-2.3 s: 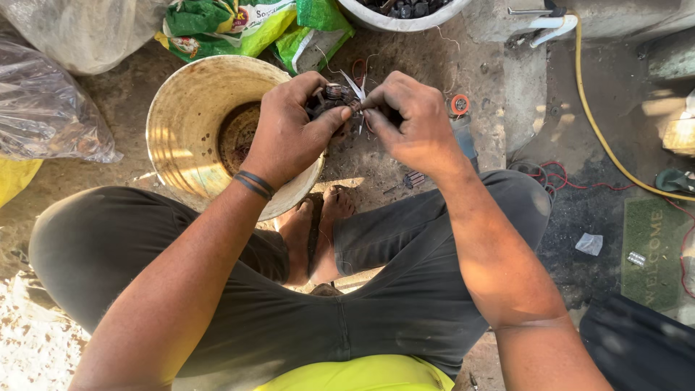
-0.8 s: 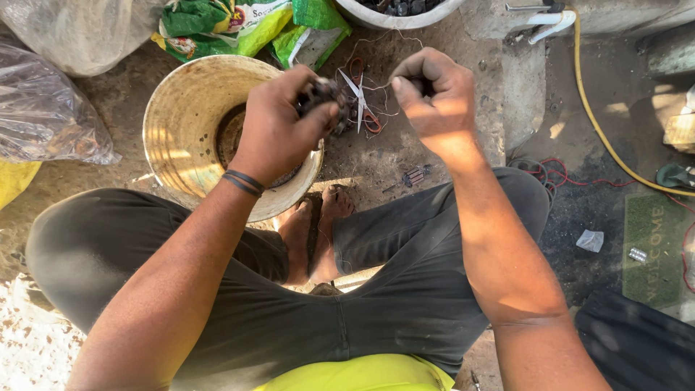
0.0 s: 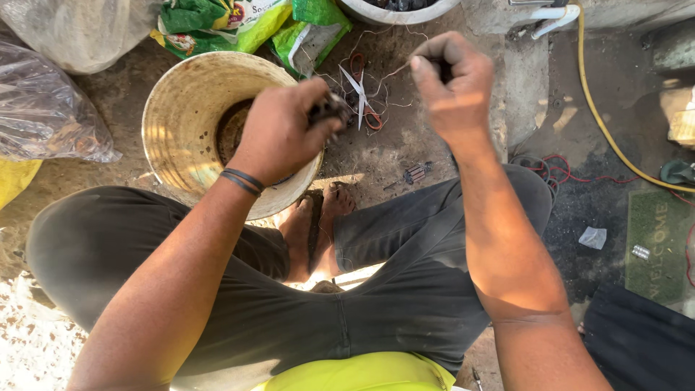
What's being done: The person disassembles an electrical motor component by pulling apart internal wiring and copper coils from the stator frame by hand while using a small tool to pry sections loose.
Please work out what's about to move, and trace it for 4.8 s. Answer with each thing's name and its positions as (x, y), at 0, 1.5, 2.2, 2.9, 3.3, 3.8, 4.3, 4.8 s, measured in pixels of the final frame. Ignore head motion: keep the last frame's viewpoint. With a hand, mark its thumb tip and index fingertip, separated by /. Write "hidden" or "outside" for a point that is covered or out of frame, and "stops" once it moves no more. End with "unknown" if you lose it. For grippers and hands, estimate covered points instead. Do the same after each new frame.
dark motor stator: (329, 111) (333, 108) (303, 84) (327, 100) (318, 99) (327, 103) (317, 91) (328, 86)
bundle of thin copper wire: (437, 70) (399, 88) (418, 71) (385, 100) (385, 96) (388, 94) (378, 91) (367, 88)
left hand: (338, 120)/(321, 113) (346, 127)/(331, 109) (325, 87)/(315, 81) (340, 112)/(326, 100) (337, 111)/(323, 98) (340, 119)/(329, 102) (328, 114)/(312, 99) (333, 107)/(316, 88)
right hand: (418, 60)/(419, 66) (377, 82)/(377, 83) (400, 66)/(402, 76) (372, 103)/(357, 72) (367, 91)/(370, 92) (375, 97)/(381, 91) (369, 108)/(374, 85) (359, 93)/(358, 77)

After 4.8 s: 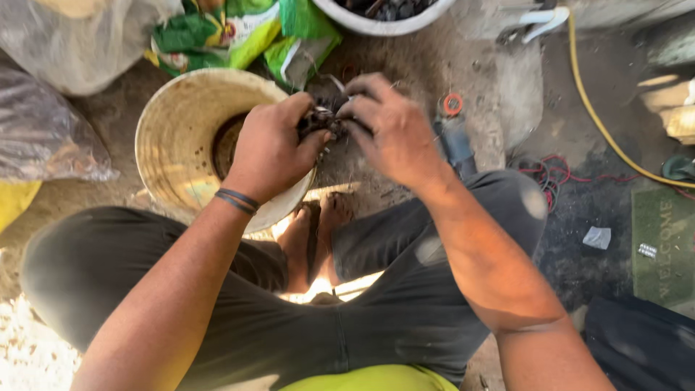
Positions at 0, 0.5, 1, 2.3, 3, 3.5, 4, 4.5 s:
dark motor stator: (320, 121) (308, 122) (319, 130) (322, 135) (316, 135) (311, 125) (314, 126) (317, 130)
bundle of thin copper wire: (356, 122) (380, 131) (386, 124) (383, 127) (372, 115) (367, 135) (371, 131) (397, 114)
left hand: (326, 139)/(310, 122) (323, 132)/(308, 121) (329, 136)/(311, 123) (333, 148)/(318, 130) (334, 148)/(324, 141) (328, 132)/(317, 125) (328, 132)/(309, 120) (333, 140)/(325, 133)
right hand: (350, 126)/(348, 112) (363, 133)/(366, 129) (371, 126)/(371, 127) (363, 125)/(368, 124) (361, 116)/(361, 99) (353, 134)/(352, 131) (350, 130)/(356, 128) (373, 106)/(375, 111)

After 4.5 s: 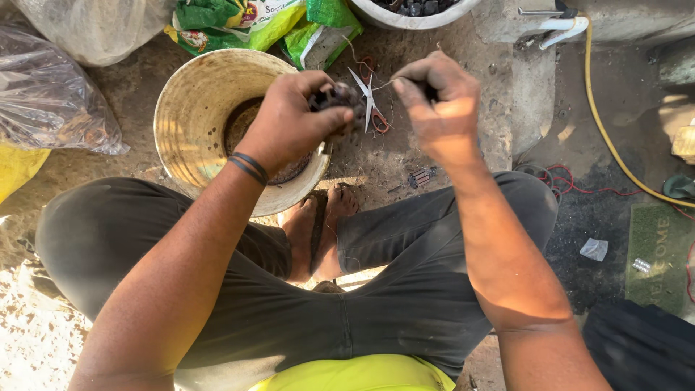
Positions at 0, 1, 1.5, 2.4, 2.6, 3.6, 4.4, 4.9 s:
dark motor stator: (336, 102) (335, 108) (330, 104) (321, 102) (313, 97) (332, 123) (338, 145) (340, 111)
bundle of thin copper wire: (421, 90) (388, 105) (389, 105) (422, 92) (423, 91) (380, 121) (386, 145) (403, 113)
left hand: (352, 114)/(344, 106) (344, 123)/(337, 117) (349, 120)/(345, 109) (339, 109)/(335, 106) (337, 106)/(330, 102) (348, 129)/(337, 120) (357, 157)/(345, 142) (362, 127)/(360, 118)
right hand: (396, 80)/(399, 86) (385, 105)/(376, 75) (374, 113)/(366, 102) (393, 90)/(398, 91) (400, 92)/(404, 79) (367, 128)/(364, 119) (377, 154)/(372, 142) (383, 118)/(379, 118)

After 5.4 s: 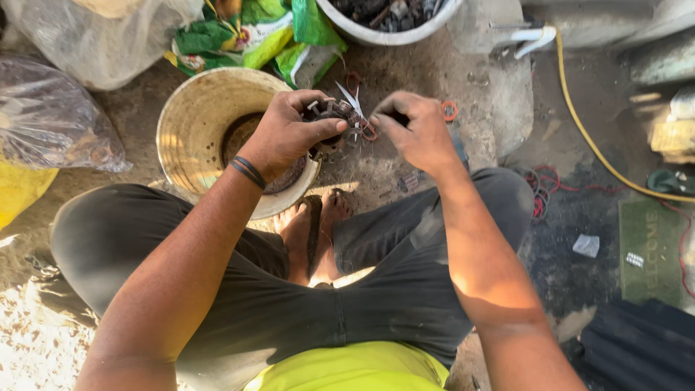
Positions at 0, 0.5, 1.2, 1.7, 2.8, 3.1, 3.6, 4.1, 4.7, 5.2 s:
bundle of thin copper wire: (394, 118) (405, 100) (396, 111) (383, 126) (380, 125) (387, 118) (413, 124) (383, 124) (408, 118) (380, 128)
right hand: (376, 116)/(378, 115) (382, 99)/(391, 86) (375, 111)/(379, 110) (369, 126)/(363, 99) (367, 127)/(359, 108) (370, 118)/(371, 117) (393, 122)/(394, 120) (365, 132)/(358, 125) (387, 126)/(390, 126) (366, 128)/(359, 112)

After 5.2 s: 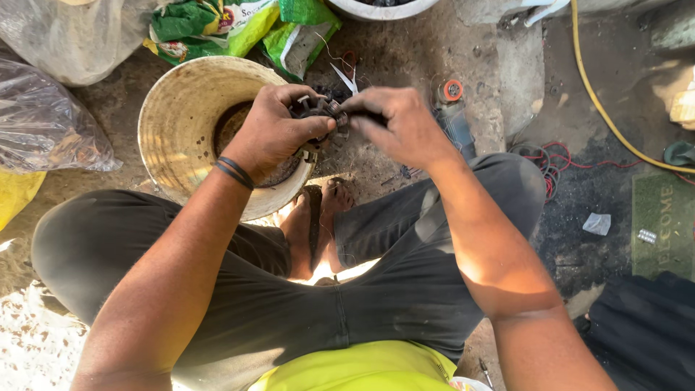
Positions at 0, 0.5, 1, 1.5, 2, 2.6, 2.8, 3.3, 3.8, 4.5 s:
bundle of thin copper wire: (369, 117) (390, 95) (371, 118) (391, 94) (379, 118) (384, 97) (402, 114) (370, 115) (386, 114) (366, 118)
right hand: (354, 118)/(346, 101) (368, 102)/(374, 101) (354, 116)/(345, 101) (369, 101)/(373, 102) (358, 116)/(348, 93) (363, 101)/(372, 101) (379, 114)/(386, 111) (350, 118)/(343, 107) (367, 107)/(368, 103) (353, 120)/(341, 102)

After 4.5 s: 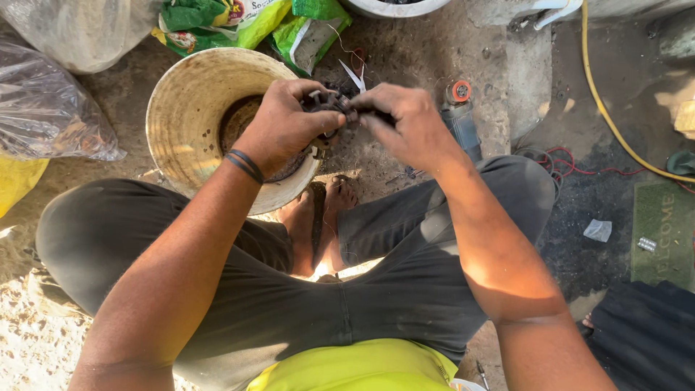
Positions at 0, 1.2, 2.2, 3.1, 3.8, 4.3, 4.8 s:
bundle of thin copper wire: (378, 116) (394, 107) (406, 98) (413, 108) (392, 124) (410, 97) (383, 115)
right hand: (365, 117)/(354, 98) (378, 106)/(368, 79) (388, 95)/(381, 82) (388, 109)/(395, 112) (371, 117)/(374, 114) (387, 99)/(388, 91) (366, 114)/(363, 111)

